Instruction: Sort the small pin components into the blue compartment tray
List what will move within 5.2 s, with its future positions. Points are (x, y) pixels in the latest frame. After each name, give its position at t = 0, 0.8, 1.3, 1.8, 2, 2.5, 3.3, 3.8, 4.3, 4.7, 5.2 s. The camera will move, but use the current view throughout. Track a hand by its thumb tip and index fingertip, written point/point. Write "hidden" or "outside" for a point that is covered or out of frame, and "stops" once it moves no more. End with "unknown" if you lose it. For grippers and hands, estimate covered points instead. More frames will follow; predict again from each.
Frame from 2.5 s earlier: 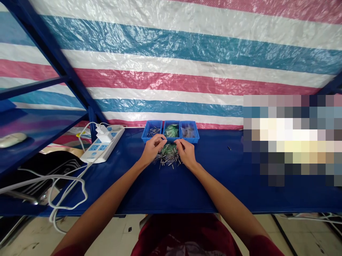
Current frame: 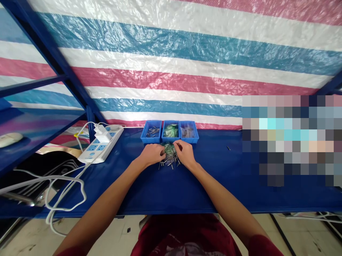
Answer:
small metal pin: hidden hidden (165, 149) (168, 142) (168, 142) (168, 143) (165, 140) (167, 141) hidden hidden hidden
left hand: (163, 154)/(161, 156) (164, 148)/(163, 151) (165, 141)/(165, 145) (166, 142)/(165, 145) (165, 141)/(165, 143) (166, 141)/(165, 143) (167, 142)/(168, 138) (166, 141)/(168, 141) (168, 143)/(169, 141) (168, 143)/(170, 139) (168, 143)/(168, 144)
right hand: (175, 144)/(172, 146) (174, 144)/(171, 147) (166, 150)/(166, 153) (171, 147)/(171, 153) (172, 147)/(171, 153) (173, 144)/(171, 145) (176, 142)/(172, 143) (174, 143)/(171, 143) (169, 148)/(168, 148) (172, 144)/(170, 147) (174, 144)/(172, 148)

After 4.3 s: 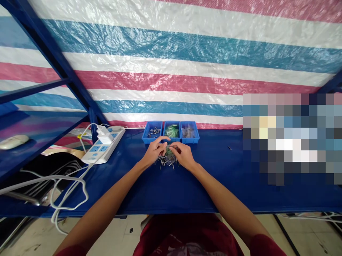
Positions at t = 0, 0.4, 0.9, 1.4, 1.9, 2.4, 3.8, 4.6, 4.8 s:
small metal pin: hidden hidden hidden hidden (168, 160) (172, 143) (156, 131) hidden hidden
left hand: (168, 143)/(170, 141) (168, 143)/(170, 139) (169, 143)/(169, 144) (163, 139)/(163, 141) (165, 141)/(165, 143) (169, 144)/(169, 143) (155, 134)/(155, 129) (165, 153)/(162, 149) (164, 153)/(163, 150)
right hand: (170, 148)/(168, 149) (173, 144)/(171, 147) (175, 144)/(173, 148) (170, 160)/(172, 160) (170, 160)/(171, 161) (174, 144)/(174, 147) stops

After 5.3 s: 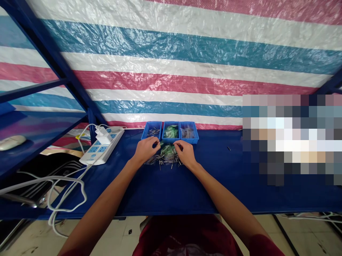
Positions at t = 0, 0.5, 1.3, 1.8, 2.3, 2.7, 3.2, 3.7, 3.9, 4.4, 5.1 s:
small clear green plastic bag: (161, 144) (168, 144) stops
left hand: (158, 143)/(159, 145) (163, 141)/(163, 141) (166, 141)/(167, 142) (169, 147)/(167, 146) (167, 144)/(167, 142) (166, 142)/(166, 137) (168, 145)/(167, 143) (169, 145)/(167, 143) (168, 143)/(166, 138) (169, 145)/(168, 140) (169, 145)/(167, 144)
right hand: (176, 145)/(172, 145) (171, 145)/(172, 147) (176, 145)/(172, 144) (177, 143)/(172, 137) (173, 144)/(171, 144) (175, 146)/(168, 142) (178, 143)/(173, 136) (174, 144)/(172, 145) (178, 143)/(172, 137) (175, 143)/(174, 137) (174, 143)/(175, 140)

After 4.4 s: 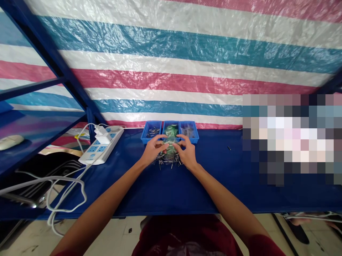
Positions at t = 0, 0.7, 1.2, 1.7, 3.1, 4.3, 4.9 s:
small clear green plastic bag: (170, 144) (171, 144) (166, 145) (171, 145) (171, 151) hidden hidden
left hand: (170, 145)/(168, 140) (169, 145)/(167, 144) (164, 140)/(165, 139) (167, 143)/(167, 142) (168, 160)/(164, 156) (165, 147)/(168, 141) (166, 147)/(166, 147)
right hand: (175, 143)/(174, 137) (174, 143)/(175, 140) (171, 147)/(168, 143) (176, 143)/(172, 145) (181, 151)/(178, 151) (174, 150)/(173, 152) (172, 146)/(171, 147)

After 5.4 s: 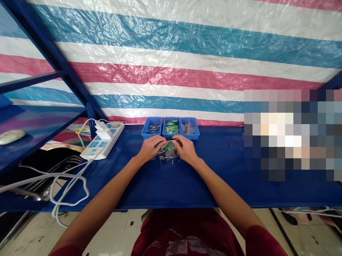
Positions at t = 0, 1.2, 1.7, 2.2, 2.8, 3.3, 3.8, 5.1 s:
small metal pin: hidden (171, 140) (169, 140) (169, 140) (170, 140) (165, 138) (165, 139) (157, 134)
left hand: (166, 142)/(167, 143) (167, 142)/(167, 141) (166, 140)/(166, 144) (166, 140)/(165, 143) (168, 141)/(168, 139) (164, 136)/(165, 135) (166, 139)/(167, 132) (160, 133)/(160, 134)

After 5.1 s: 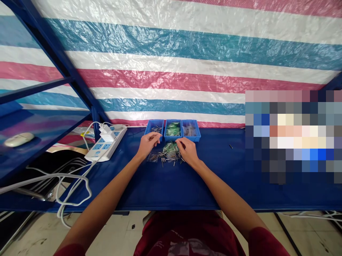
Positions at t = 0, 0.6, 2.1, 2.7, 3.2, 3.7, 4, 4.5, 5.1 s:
left hand: (162, 135)/(162, 136) (159, 163)/(162, 147) (168, 155)/(167, 144) (171, 169)/(164, 165) (170, 162)/(164, 160) (164, 162)/(158, 162) (165, 158)/(161, 160) (170, 159)/(167, 160) (171, 161)/(170, 160)
right hand: (177, 141)/(174, 144) (177, 158)/(177, 146) (179, 155)/(180, 154) (178, 166)/(181, 164) (179, 159)/(179, 157) (181, 156)/(181, 157) (181, 155)/(181, 155) (182, 152)/(182, 153) (180, 151)/(181, 153)

